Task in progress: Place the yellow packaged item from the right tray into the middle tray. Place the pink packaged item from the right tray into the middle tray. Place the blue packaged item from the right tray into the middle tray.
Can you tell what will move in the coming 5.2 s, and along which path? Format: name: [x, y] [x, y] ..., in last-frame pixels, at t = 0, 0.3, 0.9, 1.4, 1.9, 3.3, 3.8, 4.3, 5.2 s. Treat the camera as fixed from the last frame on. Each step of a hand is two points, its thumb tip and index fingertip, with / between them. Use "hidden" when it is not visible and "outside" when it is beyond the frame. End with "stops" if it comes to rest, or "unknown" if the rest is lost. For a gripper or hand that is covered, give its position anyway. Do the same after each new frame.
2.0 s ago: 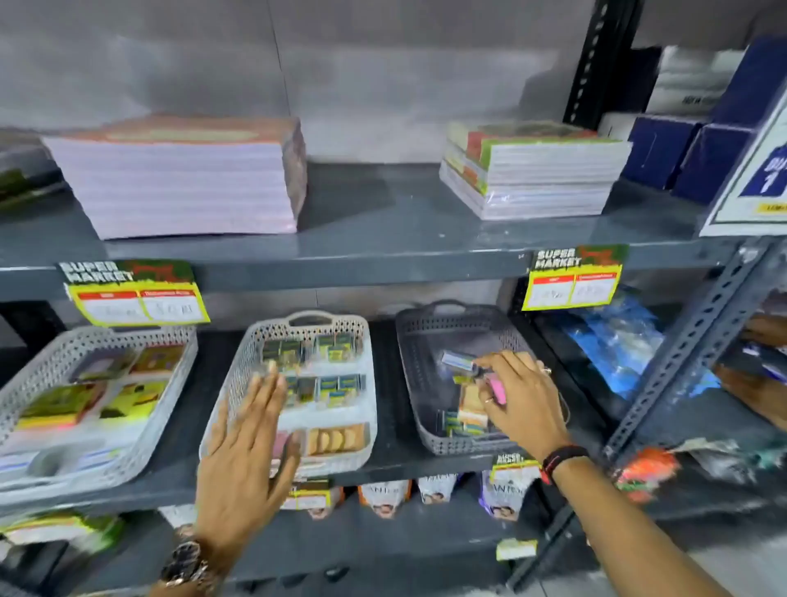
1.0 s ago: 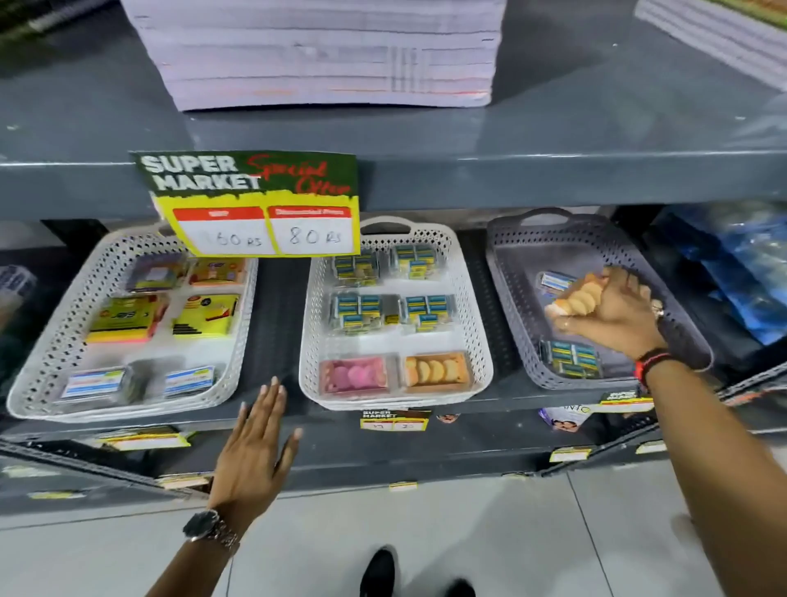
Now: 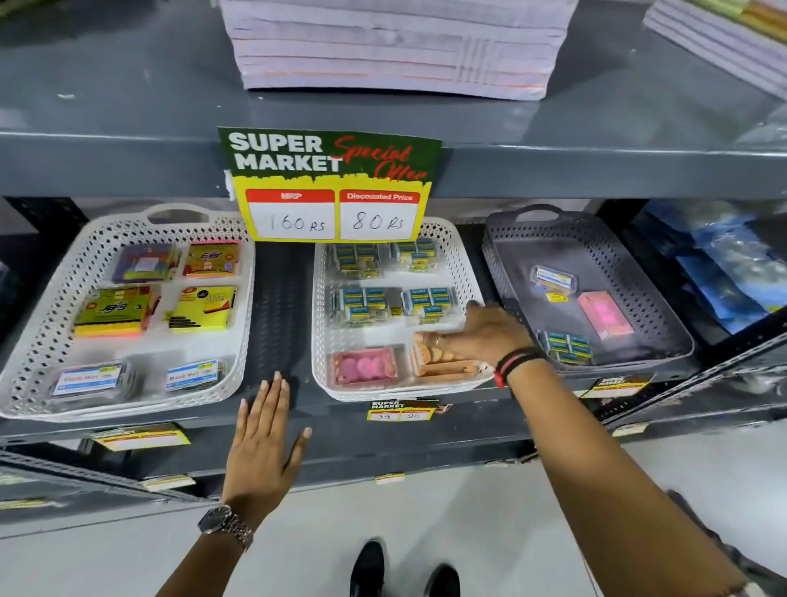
clear pack of pink discs: [605, 314] [606, 312] [607, 308] [562, 279] [387, 326] [375, 358] stops
clear pack of blue and yellow boxes: [566, 347] [566, 347] [566, 347] [566, 347] [566, 347] [561, 344] [556, 273] [432, 296] [433, 300]
left hand: [306, 429]/[284, 384] [315, 431]/[284, 386] [333, 433]/[289, 387] [318, 443]/[288, 386] [302, 449]/[286, 388] [315, 447]/[289, 386] [316, 446]/[288, 386] [316, 444]/[288, 383] [311, 441]/[287, 385]
right hand: [417, 334]/[466, 328] [568, 301]/[585, 300] [602, 328]/[625, 318] [561, 306]/[580, 273] [397, 350]/[396, 304] [586, 357]/[566, 331] [563, 277]/[570, 265] [434, 294]/[435, 282] [548, 275]/[552, 256]

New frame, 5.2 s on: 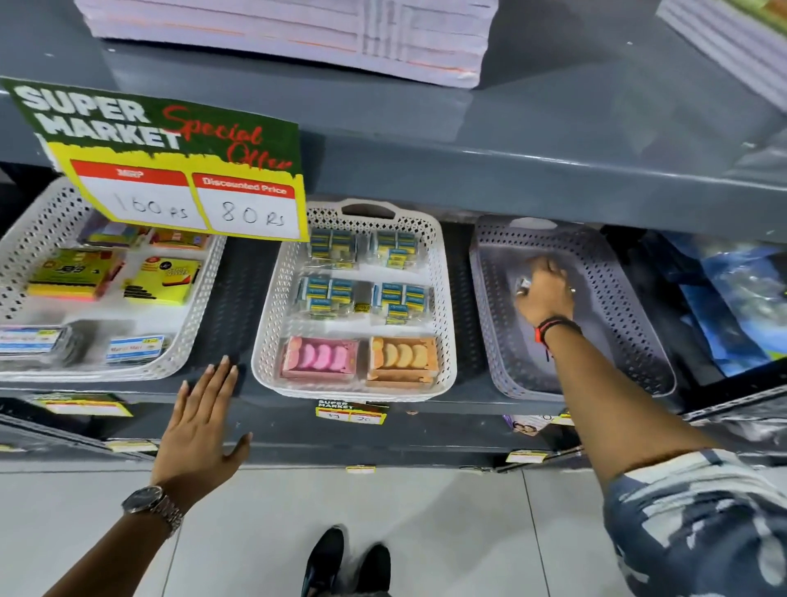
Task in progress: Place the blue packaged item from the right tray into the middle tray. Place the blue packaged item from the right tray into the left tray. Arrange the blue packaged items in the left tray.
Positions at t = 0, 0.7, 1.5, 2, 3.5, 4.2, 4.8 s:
small clear box with blue and white label: [529, 287] [536, 292] [285, 268] [116, 327] [127, 340] stops
left hand: [249, 432]/[234, 370] [234, 436]/[230, 371] [90, 462]/[84, 397] [67, 458]/[80, 394] [106, 364]/[132, 323] [104, 355]/[127, 317] [199, 318]/[217, 275]
right hand: [530, 289]/[538, 268] [530, 313]/[547, 284] [281, 296]/[294, 252] [123, 355]/[128, 311] [127, 361]/[145, 331] [144, 344]/[134, 328] [334, 314]/[317, 288]

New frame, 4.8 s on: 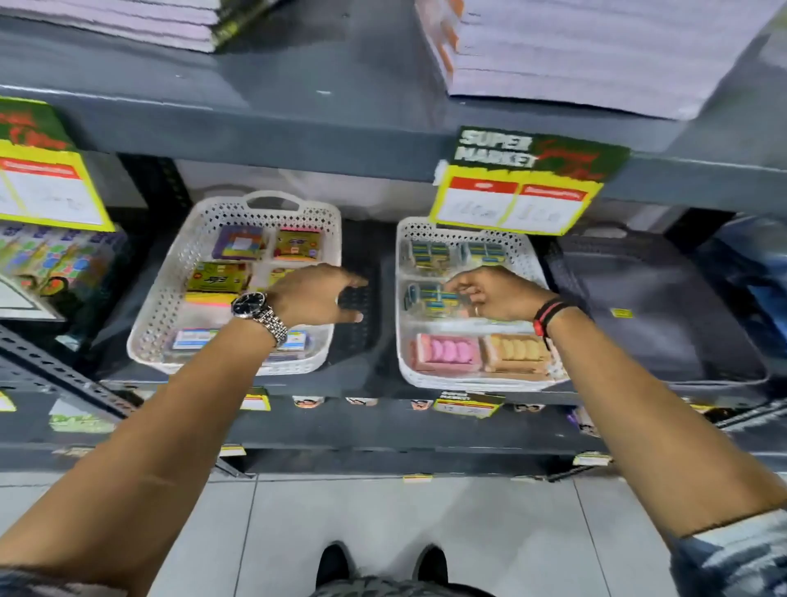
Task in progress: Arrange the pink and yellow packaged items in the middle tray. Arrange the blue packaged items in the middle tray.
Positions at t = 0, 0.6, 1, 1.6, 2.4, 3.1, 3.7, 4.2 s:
left hand: [361, 315]/[365, 279] [455, 370]/[464, 339] [451, 370]/[461, 336] [456, 372]/[458, 330] [464, 356]/[456, 320] [453, 369]/[453, 331] [442, 322]/[444, 278] [458, 309]/[453, 266]
right hand: [470, 311]/[447, 290] [523, 372]/[506, 331] [528, 370]/[506, 336] [524, 372]/[510, 347] [527, 325]/[519, 275] [505, 328]/[483, 286] [507, 325]/[482, 283] [505, 329]/[488, 279]

